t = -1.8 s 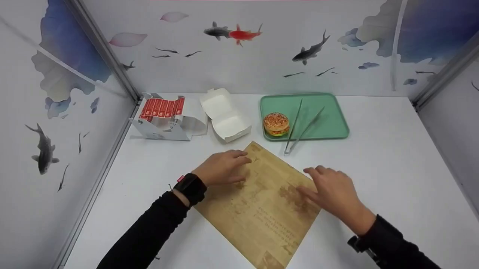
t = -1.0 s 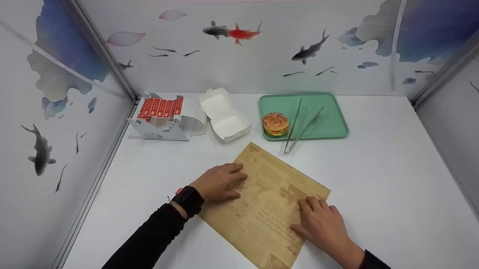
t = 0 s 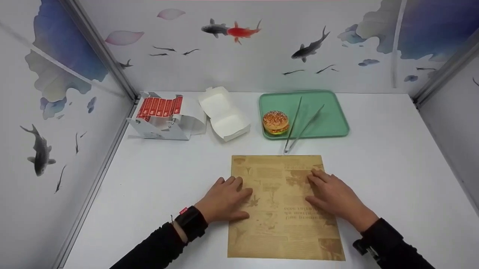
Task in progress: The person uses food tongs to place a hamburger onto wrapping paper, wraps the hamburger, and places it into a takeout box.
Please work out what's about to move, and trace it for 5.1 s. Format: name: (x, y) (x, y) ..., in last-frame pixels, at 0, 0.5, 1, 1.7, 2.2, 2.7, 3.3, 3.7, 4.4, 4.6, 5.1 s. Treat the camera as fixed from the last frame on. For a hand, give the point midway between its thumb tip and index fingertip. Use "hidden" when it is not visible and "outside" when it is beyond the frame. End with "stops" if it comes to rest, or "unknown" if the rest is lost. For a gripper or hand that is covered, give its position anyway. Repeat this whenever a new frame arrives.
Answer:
metal food tongs: (299, 126) (299, 126) (299, 126) (301, 125) (298, 125) (302, 123) (313, 116) (306, 121) (301, 128) stops
left hand: (253, 204) (262, 181) (265, 187) (260, 195) (260, 196) (260, 195) (260, 195) (260, 194) (256, 194) (256, 195) (254, 198)
right hand: (311, 187) (311, 185) (306, 147) (293, 146) (300, 144) (311, 128) (321, 129) (319, 133) (313, 141) stops

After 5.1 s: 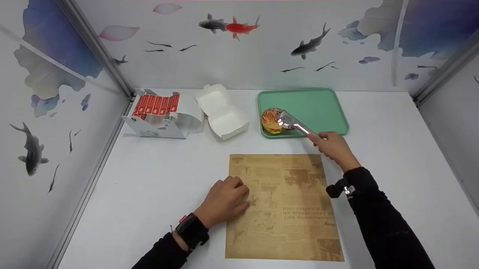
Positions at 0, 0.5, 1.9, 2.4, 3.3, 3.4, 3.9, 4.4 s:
metal food tongs: (300, 126) (304, 126) (316, 183) (315, 190) (326, 181) (329, 173) (313, 152) (291, 140)
sesame bun hamburger: (273, 120) (275, 118) (279, 181) (278, 188) (283, 185) stops
left hand: (252, 197) (250, 199) (250, 200) (250, 197) (250, 195) (249, 195) (285, 180) (304, 165)
right hand: (313, 141) (317, 141) (339, 199) (334, 205) (342, 199) (344, 193) (319, 173) (301, 165)

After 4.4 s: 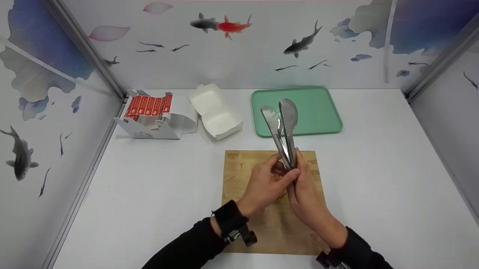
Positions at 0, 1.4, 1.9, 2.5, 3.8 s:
metal food tongs: (284, 138) (275, 113) (275, 116) (274, 120) (269, 122)
left hand: (298, 163) (268, 131) (267, 133) (268, 134) (226, 160)
right hand: (295, 164) (309, 216) (309, 216) (309, 216) (303, 219)

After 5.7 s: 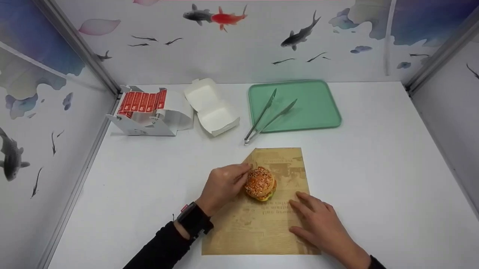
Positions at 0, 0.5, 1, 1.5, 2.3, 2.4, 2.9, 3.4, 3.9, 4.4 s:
left hand: (254, 170) (263, 183) (266, 184) (266, 184) (265, 185) (264, 185) (261, 187) (259, 188) (254, 181) (259, 182)
right hand: (293, 215) (293, 215) (294, 220) (306, 249) (293, 211) (290, 202) (280, 184) (271, 186) (267, 185) (265, 185)

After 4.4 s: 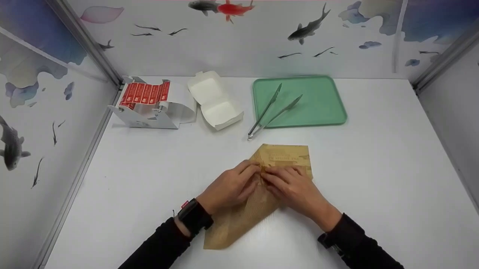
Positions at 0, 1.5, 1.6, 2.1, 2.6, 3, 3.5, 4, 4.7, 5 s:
left hand: (262, 178) (271, 183) stops
right hand: (268, 181) (305, 155) (309, 154) (308, 157) (307, 156) (301, 151) (298, 161) (293, 152) (274, 168) (272, 170)

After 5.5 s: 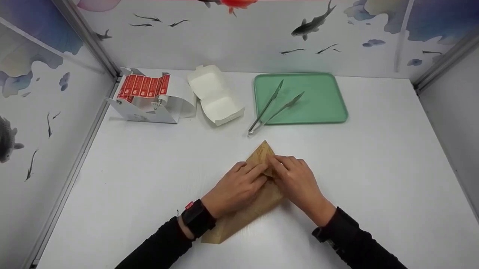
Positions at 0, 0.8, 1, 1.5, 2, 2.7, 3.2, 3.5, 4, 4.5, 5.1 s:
left hand: (269, 180) (267, 181) (269, 177) (268, 178) (270, 177) (256, 146) (262, 145) (260, 146) stops
right hand: (273, 166) (293, 169) (287, 168) (275, 178) (274, 180) (274, 179) (275, 180) stops

